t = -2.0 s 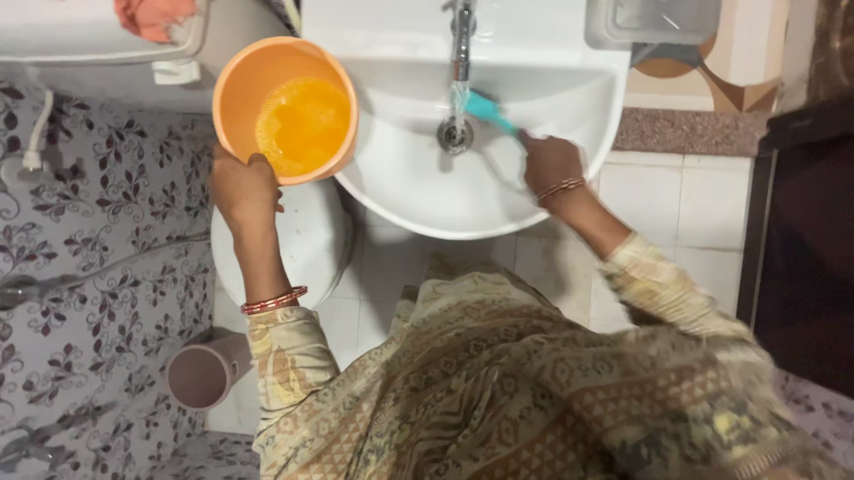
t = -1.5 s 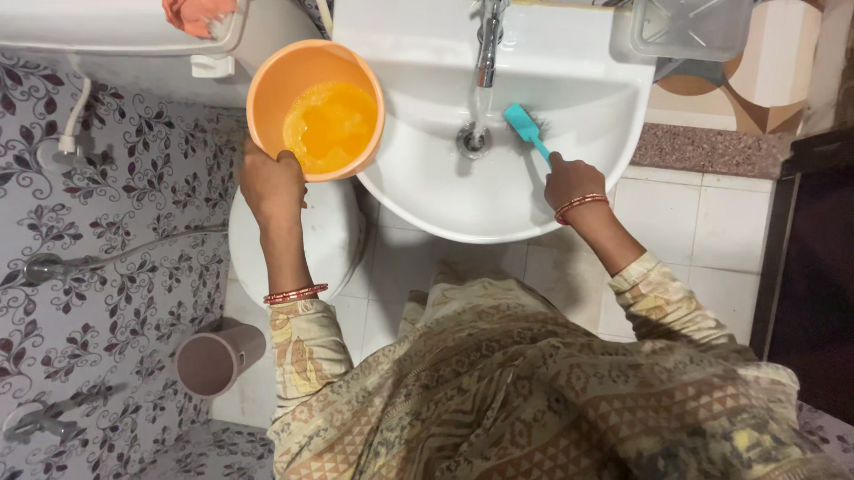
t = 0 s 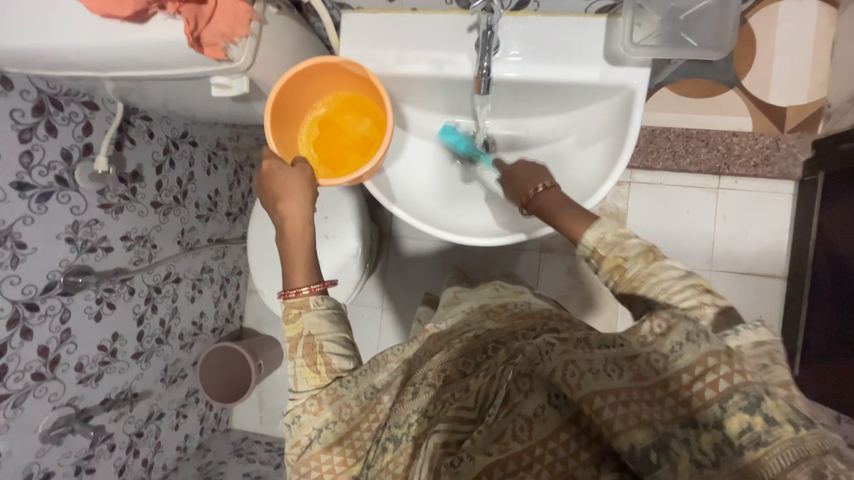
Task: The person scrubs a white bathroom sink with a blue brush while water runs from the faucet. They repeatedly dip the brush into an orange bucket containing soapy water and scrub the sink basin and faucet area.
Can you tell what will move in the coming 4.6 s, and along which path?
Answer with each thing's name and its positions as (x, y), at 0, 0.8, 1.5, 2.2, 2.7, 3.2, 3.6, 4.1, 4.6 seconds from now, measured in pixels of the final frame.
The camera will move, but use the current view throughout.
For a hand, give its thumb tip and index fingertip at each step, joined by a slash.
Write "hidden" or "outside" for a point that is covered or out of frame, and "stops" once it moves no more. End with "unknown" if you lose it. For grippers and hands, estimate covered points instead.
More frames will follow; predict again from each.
blue scrub brush: (482, 157) (466, 208) (464, 212) (498, 234) (472, 216) (409, 120) (413, 116) (426, 38) (479, 108)
small orange bucket with handle: (328, 121) (322, 119) (327, 121) (325, 121) (324, 123) (288, 132) (312, 143) (339, 143) (347, 134)
left hand: (295, 159)/(287, 156) (293, 161)/(283, 152) (295, 164)/(290, 154) (295, 164)/(288, 156) (289, 168)/(290, 156) (260, 181)/(255, 163) (272, 192)/(272, 177) (301, 183)/(300, 173) (310, 173)/(305, 157)
right hand: (499, 183)/(498, 172) (496, 227)/(492, 211) (503, 229)/(495, 217) (540, 235)/(537, 225) (522, 204)/(489, 204) (452, 139)/(434, 123) (454, 136)/(439, 116) (444, 81)/(448, 53) (504, 151)/(502, 124)

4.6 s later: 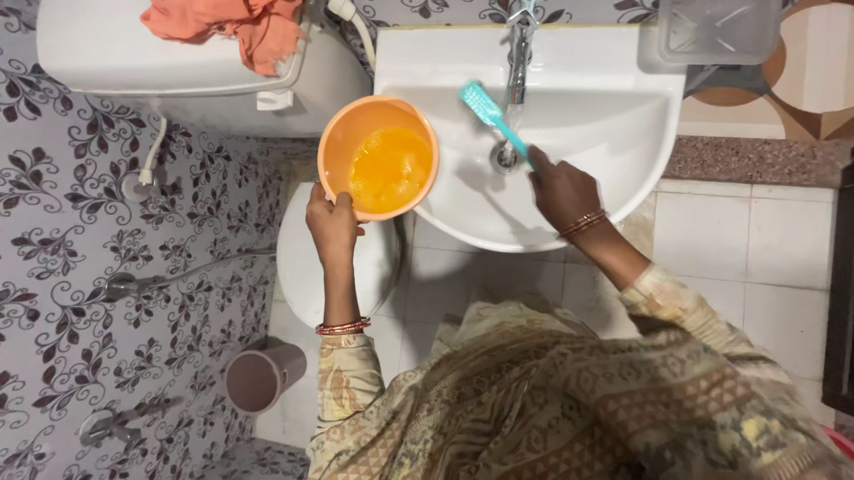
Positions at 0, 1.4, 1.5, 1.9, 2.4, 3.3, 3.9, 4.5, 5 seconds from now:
blue scrub brush: (507, 131) (447, 74) (407, 80) (452, 75) (436, 78) (492, 85) (412, 103) (485, 133) (505, 175)
small orange bucket with handle: (378, 157) (379, 165) (380, 174) (377, 168) (374, 170) (371, 170) (350, 200) (355, 69) (398, 32)
left hand: (342, 195)/(337, 179) (342, 203)/(342, 196) (342, 204)/(341, 195) (343, 207)/(340, 198) (342, 208)/(340, 197) (339, 206)/(338, 198) (317, 235)/(315, 224) (317, 110)/(317, 96) (361, 69)/(362, 63)
right hand: (532, 173)/(530, 146) (465, 109)/(466, 99) (437, 109)/(437, 93) (474, 118)/(474, 99) (460, 123)/(459, 98) (499, 134)/(503, 108) (437, 141)/(434, 116) (514, 181)/(508, 153) (517, 207)/(521, 192)

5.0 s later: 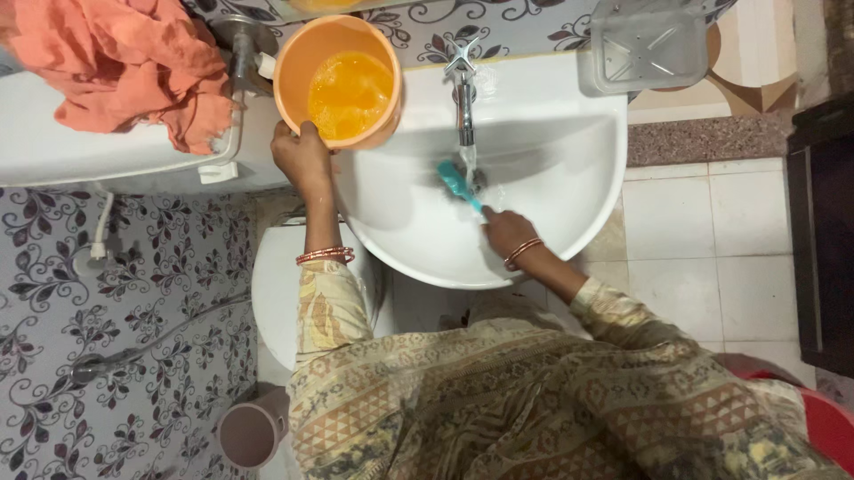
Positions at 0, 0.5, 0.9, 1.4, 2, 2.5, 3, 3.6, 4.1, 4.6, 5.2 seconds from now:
blue scrub brush: (471, 199) (469, 203) (472, 196) (472, 193) (453, 218) (471, 194) (465, 229) (490, 207) (522, 122) (505, 120) (579, 116)
left hand: (306, 127)/(307, 120) (318, 113)/(312, 113) (316, 129)/(291, 130) (296, 108)/(285, 101) (277, 96)/(227, 92) (309, 119)/(252, 133) (324, 140)/(288, 137) (338, 163)/(315, 152) (421, 224)/(393, 206) (406, 214)/(376, 200) (405, 215)/(379, 198)
right hand: (489, 229)/(490, 213) (484, 225)/(486, 216) (481, 224)/(486, 215) (490, 221)/(490, 204) (484, 237)/(481, 223) (488, 226)/(485, 209) (497, 241)/(495, 230) (516, 228)/(514, 221) (531, 172)/(530, 149) (529, 167)/(530, 148) (567, 160)/(573, 144)

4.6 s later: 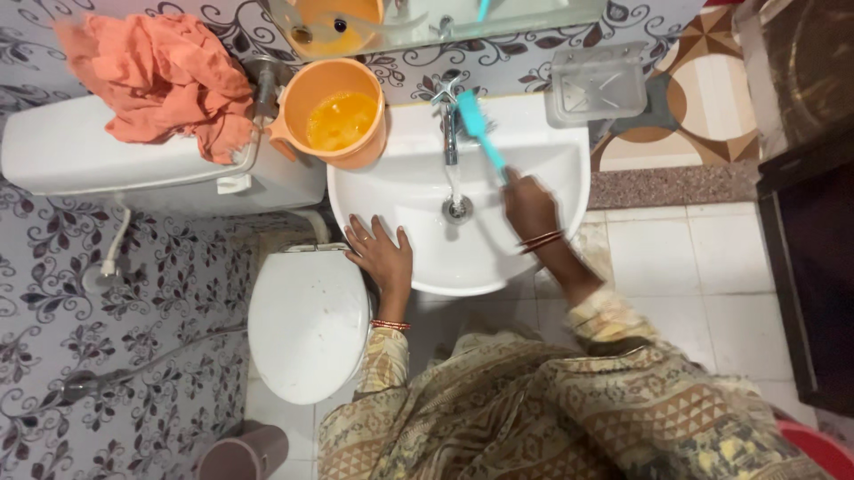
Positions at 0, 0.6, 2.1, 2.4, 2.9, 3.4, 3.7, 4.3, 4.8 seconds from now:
blue scrub brush: (488, 147) (552, 143) (639, 202) (626, 256) (645, 246) (618, 273) (546, 307) (497, 294) (475, 271)
left hand: (399, 231)/(372, 217) (398, 232)/(374, 215) (394, 234)/(376, 218) (395, 237)/(378, 221) (395, 237)/(381, 223) (396, 232)/(380, 219) (370, 240)/(353, 236) (328, 290)/(359, 264) (335, 288)/(361, 265)
right hand: (511, 188)/(511, 172) (544, 181)/(549, 168) (673, 242)/(669, 219) (668, 299)/(664, 277) (680, 302)/(674, 284) (668, 311)/(660, 291) (604, 330)/(586, 317) (557, 293)/(525, 288) (533, 265)/(507, 259)

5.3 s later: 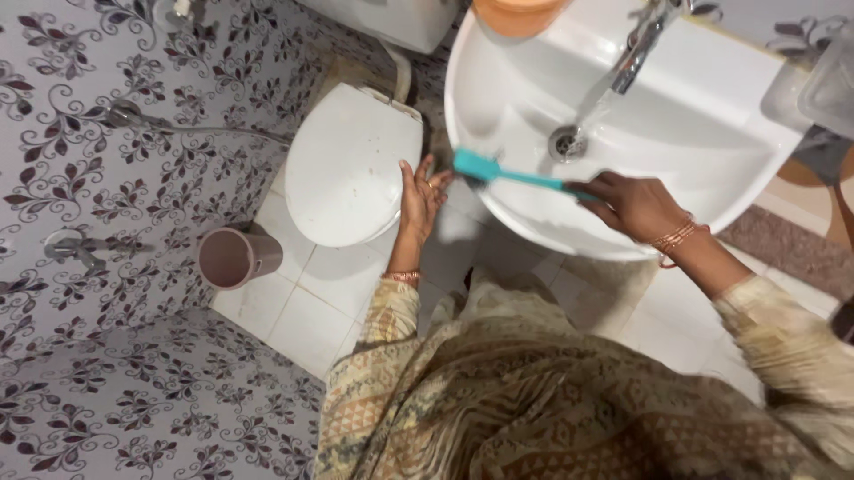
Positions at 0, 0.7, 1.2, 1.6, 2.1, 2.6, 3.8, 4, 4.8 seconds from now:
blue scrub brush: (526, 177) (537, 184) (524, 167) (575, 145) (672, 201) (664, 180) (576, 170) (524, 178) (527, 175)
left hand: (399, 162)/(431, 154) (438, 153)/(430, 142) (441, 148)/(427, 132) (441, 150)/(426, 135) (442, 144)/(428, 129) (439, 146)/(427, 134) (444, 150)/(429, 151) (445, 150)/(429, 150) (433, 151)/(417, 147)
right hand: (573, 204)/(560, 184) (558, 218)/(560, 201) (556, 188)/(558, 178) (570, 191)/(573, 174) (699, 218)/(696, 218) (677, 209)/(681, 205) (571, 213)/(570, 196) (541, 217)/(533, 187) (547, 205)/(540, 189)

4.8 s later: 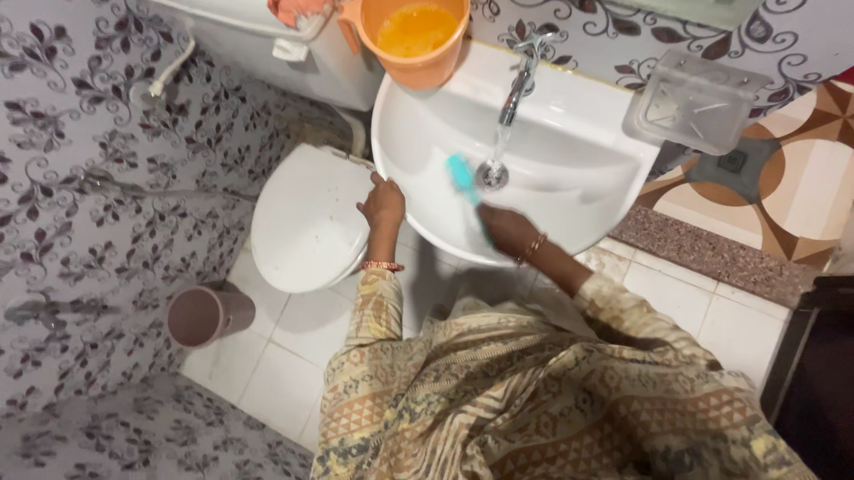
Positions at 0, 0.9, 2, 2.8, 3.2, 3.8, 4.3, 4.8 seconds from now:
blue scrub brush: (474, 197) (487, 190) (562, 219) (487, 212) (450, 202) (460, 199) (468, 207) (436, 188)
right hand: (494, 223)/(486, 209) (505, 220)/(502, 217) (575, 250)/(566, 236) (514, 250)/(498, 221) (478, 238)/(464, 211) (489, 226)/(475, 205) (488, 228)/(477, 213) (462, 234)/(452, 201)

